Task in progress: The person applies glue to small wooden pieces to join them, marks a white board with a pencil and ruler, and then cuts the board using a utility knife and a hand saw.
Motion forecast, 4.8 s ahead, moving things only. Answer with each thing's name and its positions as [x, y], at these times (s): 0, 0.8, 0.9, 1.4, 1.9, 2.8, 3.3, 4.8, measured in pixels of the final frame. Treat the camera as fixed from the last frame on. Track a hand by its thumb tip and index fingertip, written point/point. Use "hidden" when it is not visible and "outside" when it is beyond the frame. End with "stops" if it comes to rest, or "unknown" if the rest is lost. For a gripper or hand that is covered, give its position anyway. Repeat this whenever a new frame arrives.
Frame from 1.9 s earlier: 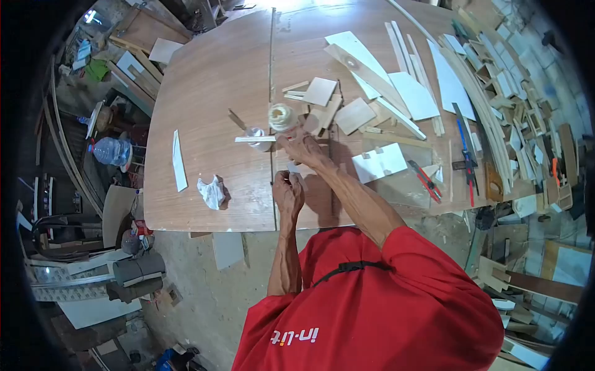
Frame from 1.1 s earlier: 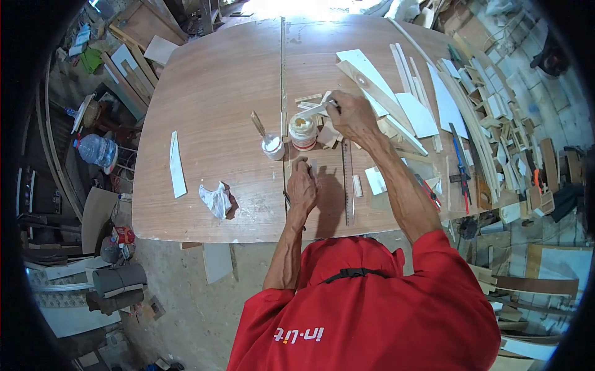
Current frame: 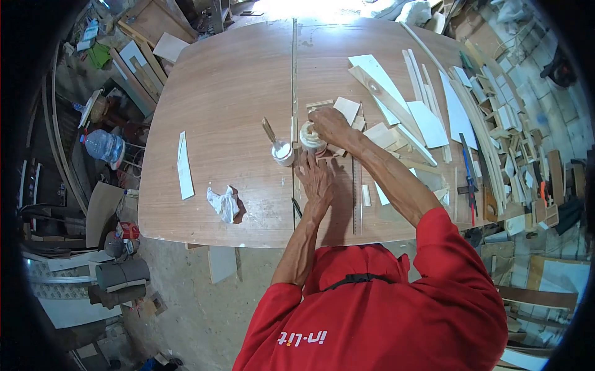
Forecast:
long flat wooden glue stick: [314, 125] [312, 125] [312, 124] [313, 122] [360, 115] [343, 117] [319, 123] [362, 113]
left hand: [328, 170]/[322, 162] [329, 164]/[321, 153] [329, 163]/[323, 151] [324, 163]/[320, 152] [324, 162]/[320, 156] [326, 169]/[322, 158] [320, 166]/[317, 151] [321, 161]/[319, 154]
right hand: [314, 126]/[315, 124] [316, 128]/[319, 123] [316, 129]/[318, 123] [315, 121]/[319, 120] [392, 108]/[390, 113] [357, 109]/[356, 105] [317, 125]/[316, 120] [386, 110]/[385, 114]

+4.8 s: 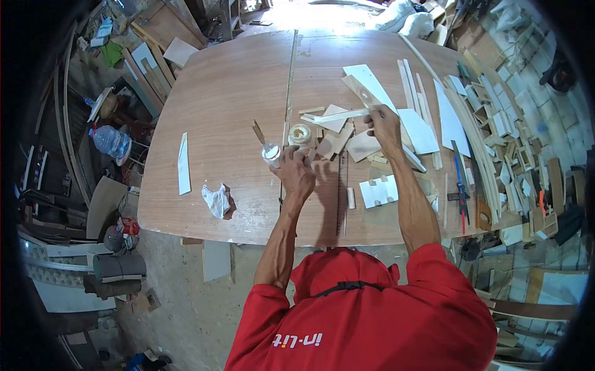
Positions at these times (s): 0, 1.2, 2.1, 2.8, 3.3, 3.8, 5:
long flat wooden glue stick: [343, 116] [431, 209] [426, 214] [425, 215] [432, 211] [421, 215] [419, 214]
small white-faced wooden strip: hidden [385, 192] [395, 206] [396, 201] [393, 188] stops
left hand: [305, 162]/[303, 156] [384, 193]/[384, 197] [390, 213]/[386, 217] [392, 209]/[390, 214] [394, 191]/[396, 192] stops
right hand: [366, 112]/[366, 117] [441, 226]/[437, 221] [449, 227]/[441, 217] [448, 227]/[440, 217] [440, 230]/[439, 217] [429, 237]/[431, 222] [433, 240]/[432, 224]

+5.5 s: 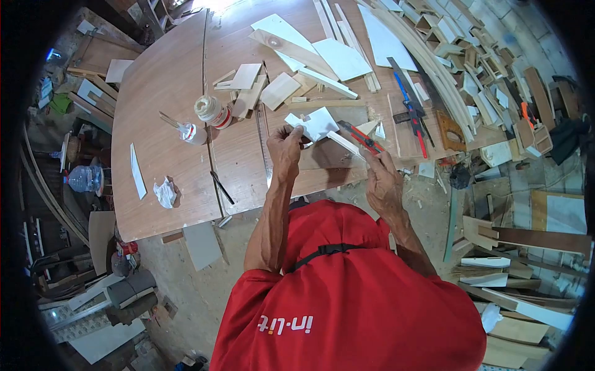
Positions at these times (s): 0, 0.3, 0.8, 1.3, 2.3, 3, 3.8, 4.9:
long flat wooden glue stick: [346, 145] [339, 151] [330, 144] [327, 147] [312, 144] [315, 135] [321, 120] [201, 104]
small white-faced wooden strip: [299, 126] [298, 126] [297, 127] [291, 126] [288, 120] [291, 118] [293, 132] [223, 170]
left hand: [300, 126]/[301, 132] [298, 126]/[299, 132] [296, 127]/[298, 133] [291, 127]/[292, 132] [287, 121]/[289, 126] [290, 118]/[291, 123] [291, 128]/[296, 134] [218, 169]/[225, 169]
right hand: [372, 168]/[362, 151] [365, 170]/[355, 154] [355, 165]/[348, 148] [351, 167]/[344, 150] [329, 164]/[329, 148] [333, 158]/[332, 144] [350, 138]/[339, 122] [213, 104]/[216, 108]

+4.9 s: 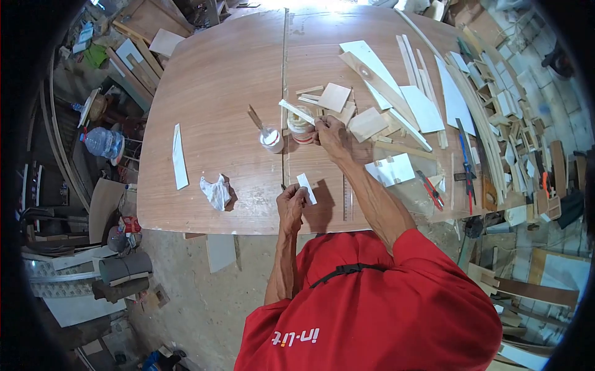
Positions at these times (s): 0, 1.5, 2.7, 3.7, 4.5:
small white-faced wooden strip: [307, 189] [400, 177] [396, 168] stops
left hand: [304, 187]/[308, 188] [385, 180]/[387, 175] [381, 165]/[380, 152] [387, 157]/[386, 155] [390, 156]/[386, 151]
right hand: [315, 119]/[313, 123] [405, 183]/[407, 175] [397, 181]/[407, 169] [396, 188]/[402, 181] [395, 187]/[401, 183]

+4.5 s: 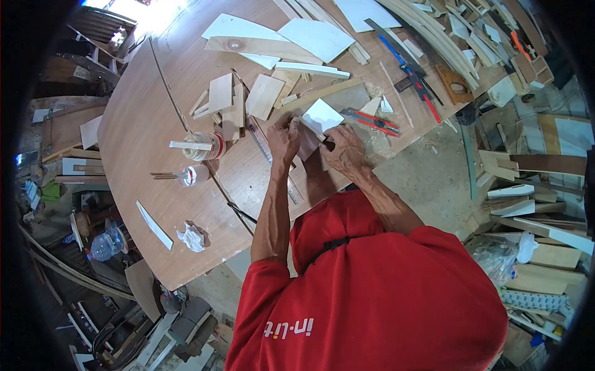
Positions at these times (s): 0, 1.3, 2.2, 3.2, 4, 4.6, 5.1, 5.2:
left hand: [297, 119]/[292, 114] [293, 146]/[268, 137] [309, 155]/[293, 136] [315, 148]/[313, 141] [313, 147]/[307, 135] [321, 152]/[293, 116] [288, 146]/[272, 125] [289, 148]/[271, 128]
right hand: [324, 145]/[329, 136] [346, 141]/[345, 126] [346, 135]/[342, 121] [337, 125]/[328, 121] [336, 127]/[328, 119] [326, 129]/[328, 122] [325, 148]/[330, 134] [325, 147]/[330, 133]

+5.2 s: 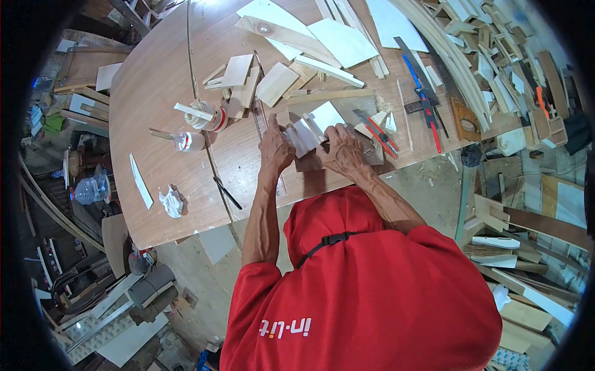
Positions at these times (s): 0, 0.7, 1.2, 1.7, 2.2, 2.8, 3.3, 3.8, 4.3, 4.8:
left hand: [285, 139]/[274, 115] [296, 132]/[298, 126] [302, 133]/[305, 125] [302, 133]/[306, 127] [294, 133]/[296, 110] [300, 159]/[280, 138] [295, 160]/[272, 142] [301, 152]/[284, 132] [321, 158]/[301, 133] [320, 157]/[299, 133]
right hand: [321, 147]/[329, 135] [331, 146]/[334, 135] stops

